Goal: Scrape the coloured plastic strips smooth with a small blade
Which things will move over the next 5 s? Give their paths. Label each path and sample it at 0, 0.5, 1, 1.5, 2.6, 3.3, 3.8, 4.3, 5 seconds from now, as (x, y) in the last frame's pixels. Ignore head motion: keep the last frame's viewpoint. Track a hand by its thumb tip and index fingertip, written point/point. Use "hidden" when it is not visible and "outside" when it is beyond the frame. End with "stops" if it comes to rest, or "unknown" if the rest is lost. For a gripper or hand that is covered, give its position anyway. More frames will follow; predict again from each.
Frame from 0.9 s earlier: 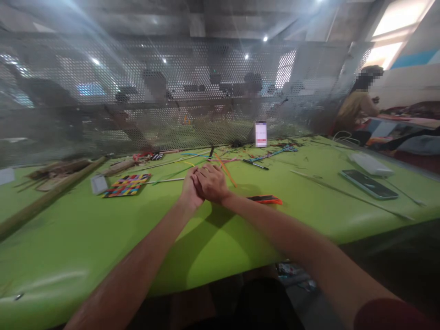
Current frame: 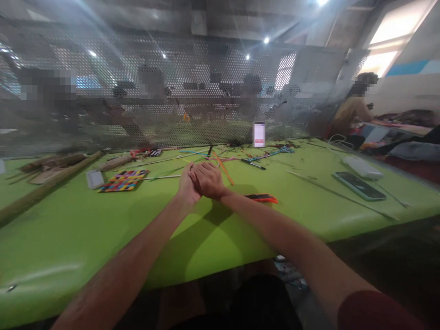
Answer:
left hand: (196, 161)/(194, 168) (192, 153)/(204, 157) (199, 161)/(210, 161) (200, 163)/(211, 161) (194, 163)/(202, 161) (192, 157)/(208, 158) (194, 157)/(210, 157) (193, 162)/(208, 158) (190, 160)/(200, 160)
right hand: (189, 172)/(190, 173) (185, 174)/(187, 178) (186, 171)/(188, 176) (186, 171)/(184, 177) (189, 172)/(190, 172) (196, 166)/(194, 159) (187, 171)/(192, 177) (183, 170)/(186, 176) (192, 165)/(191, 163)

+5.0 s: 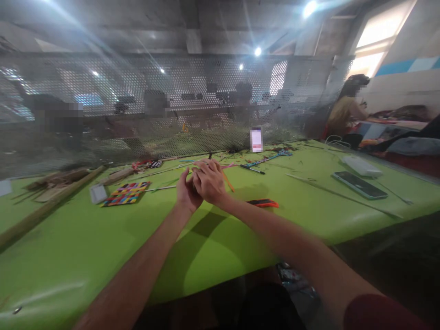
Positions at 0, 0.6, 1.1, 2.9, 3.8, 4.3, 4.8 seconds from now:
left hand: (190, 169)/(199, 168) (203, 176)/(209, 168) (202, 177)/(209, 169) (195, 170)/(212, 168) (194, 173)/(199, 172) unknown
right hand: (192, 174)/(191, 172) (193, 179)/(187, 175) (192, 180)/(185, 175) (180, 176)/(176, 176) (190, 177)/(192, 178) (189, 182)/(190, 182) (187, 183)/(190, 184)

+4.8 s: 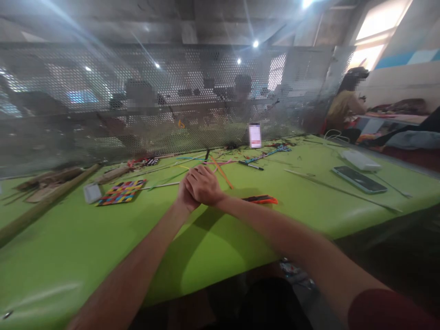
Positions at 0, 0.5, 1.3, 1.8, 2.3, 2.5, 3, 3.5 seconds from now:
left hand: (196, 174)/(197, 172) (192, 176)/(197, 174) (195, 170)/(197, 171) (187, 160)/(203, 159) (184, 160)/(201, 160) (183, 159)/(202, 160) (193, 163)/(204, 162) (193, 166)/(202, 163)
right hand: (184, 181)/(188, 181) (182, 180)/(188, 182) (184, 178)/(188, 179) (183, 177)/(182, 174) (178, 178)/(181, 183) (177, 182)/(183, 186) (182, 179)/(183, 184) (181, 180)/(185, 183)

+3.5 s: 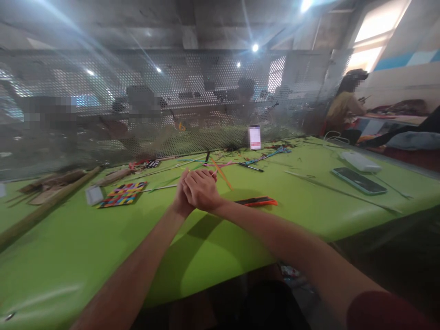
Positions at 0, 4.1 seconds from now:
left hand: (194, 168)/(203, 166) (196, 180)/(194, 178)

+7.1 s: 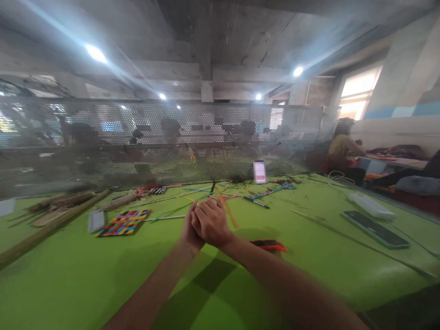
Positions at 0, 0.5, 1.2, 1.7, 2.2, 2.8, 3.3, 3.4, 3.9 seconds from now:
brown clay-like ball: hidden hidden hidden hidden hidden (198, 213) (214, 204) (215, 204) (205, 204)
left hand: (201, 203)/(206, 205) (205, 209)/(203, 213) (201, 206)/(204, 210) (199, 202)/(209, 205) (207, 209)/(207, 206) (187, 198)/(203, 202) (194, 197)/(201, 201) (201, 203)/(201, 199) (211, 212)/(206, 199)
right hand: (192, 213)/(197, 218) (195, 217)/(196, 223) (195, 216)/(199, 221) (202, 208)/(200, 207) (198, 214)/(193, 215) (195, 220)/(194, 197) (208, 202)/(209, 201) (213, 200)/(211, 199) (211, 194)/(202, 206)

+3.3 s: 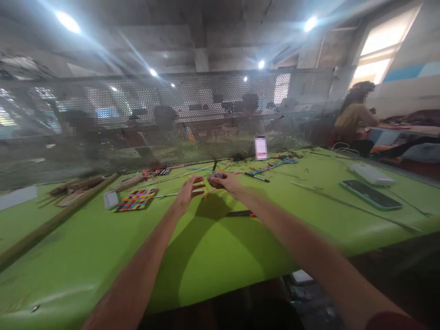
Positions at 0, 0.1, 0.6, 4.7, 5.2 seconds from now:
brown clay-like ball: (216, 180) (217, 180) (207, 180) (240, 176) (241, 176)
left hand: (197, 174)/(203, 178) (204, 179)/(203, 176) (214, 187)/(207, 175) (205, 191)/(204, 191) (207, 193)/(205, 194)
right hand: (211, 179)/(211, 177) (214, 176)/(213, 176) (212, 171)/(205, 182) (233, 168)/(237, 169) (236, 168)/(239, 168)

